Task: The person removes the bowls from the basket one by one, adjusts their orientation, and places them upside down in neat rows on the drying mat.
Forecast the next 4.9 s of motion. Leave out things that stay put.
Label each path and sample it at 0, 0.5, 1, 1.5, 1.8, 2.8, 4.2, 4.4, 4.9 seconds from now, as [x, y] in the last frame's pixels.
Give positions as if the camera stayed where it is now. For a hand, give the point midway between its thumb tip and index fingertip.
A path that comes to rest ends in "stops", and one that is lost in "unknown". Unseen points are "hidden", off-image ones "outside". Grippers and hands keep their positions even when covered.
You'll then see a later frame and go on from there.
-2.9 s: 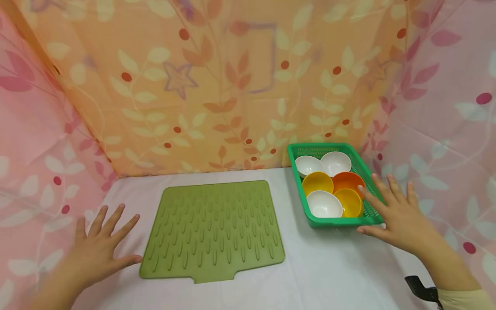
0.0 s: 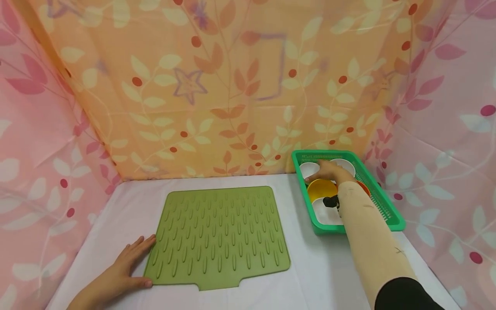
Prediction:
small white bowl: [309, 171] [310, 169] [318, 154] [315, 161] [300, 188] [260, 233] [248, 237] [246, 238] [239, 226]
left hand: [151, 263] [150, 263] [151, 263] [151, 263] [150, 263] [177, 236] [234, 239] [233, 239] [230, 236]
right hand: [311, 171] [312, 171] [318, 155] [315, 163] [300, 189] [259, 237] [247, 240] [246, 242] [250, 227]

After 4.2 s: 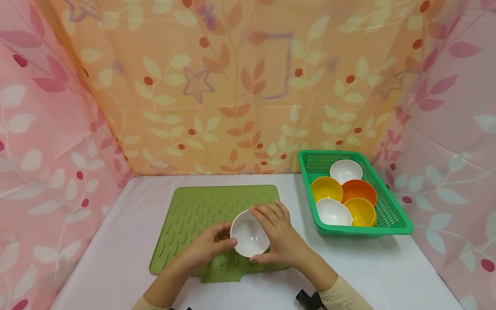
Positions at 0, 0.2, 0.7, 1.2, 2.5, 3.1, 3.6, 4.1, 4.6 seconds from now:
small white bowl: [250, 233] [249, 234] [241, 222] [246, 226] [239, 223] [228, 216] [198, 199] [193, 201] [191, 202]
left hand: [237, 234] [236, 234] [232, 231] [235, 237] [229, 228] [217, 220] [190, 203] [184, 203] [182, 204]
right hand: [249, 236] [248, 238] [252, 224] [250, 225] [252, 225] [237, 217] [206, 200] [199, 201] [198, 202]

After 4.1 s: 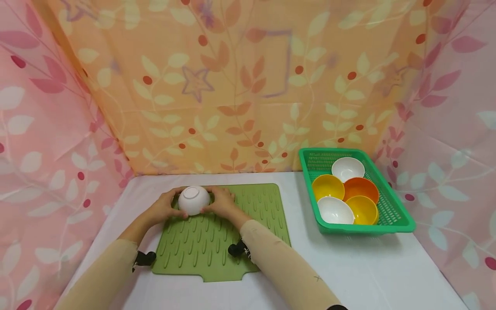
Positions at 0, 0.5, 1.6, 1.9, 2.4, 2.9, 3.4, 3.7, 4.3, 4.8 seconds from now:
right hand: [200, 200] [199, 202] [204, 199] [220, 195] [278, 195] [327, 181] [331, 184] [328, 183] stops

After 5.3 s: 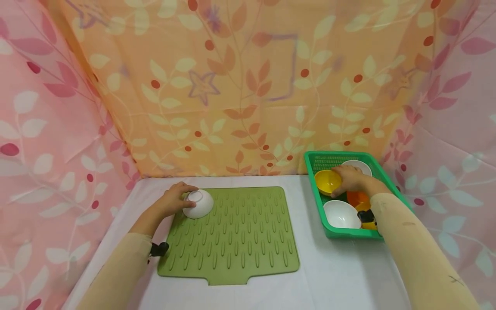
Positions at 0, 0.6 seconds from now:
yellow bowl: [329, 182] [331, 164]
right hand: [330, 182] [334, 164]

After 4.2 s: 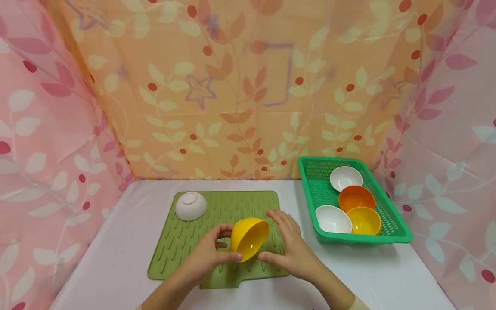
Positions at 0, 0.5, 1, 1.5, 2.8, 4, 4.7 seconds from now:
yellow bowl: [250, 239] [248, 234] [253, 238] [254, 238] [247, 242] [229, 200] [228, 203]
left hand: [238, 243] [238, 243] [241, 248] [241, 239] [236, 245] [222, 201] [221, 204]
right hand: [261, 234] [262, 233] [259, 236] [261, 236] [256, 243] [234, 201] [232, 204]

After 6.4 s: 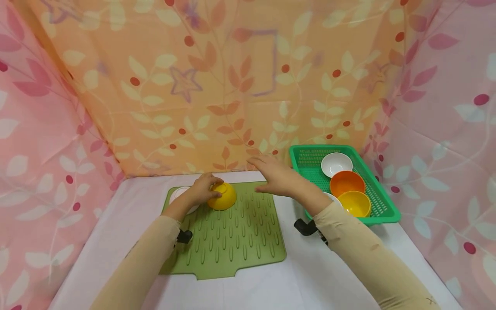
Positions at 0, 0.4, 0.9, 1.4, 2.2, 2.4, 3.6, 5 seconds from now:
white bowl: [332, 201] [332, 201] [332, 201] [332, 201] [320, 204] [320, 203] [311, 172] [240, 235]
right hand: [250, 177] [294, 181] [323, 199] [328, 207] [325, 204] [325, 204] [316, 174] [246, 238]

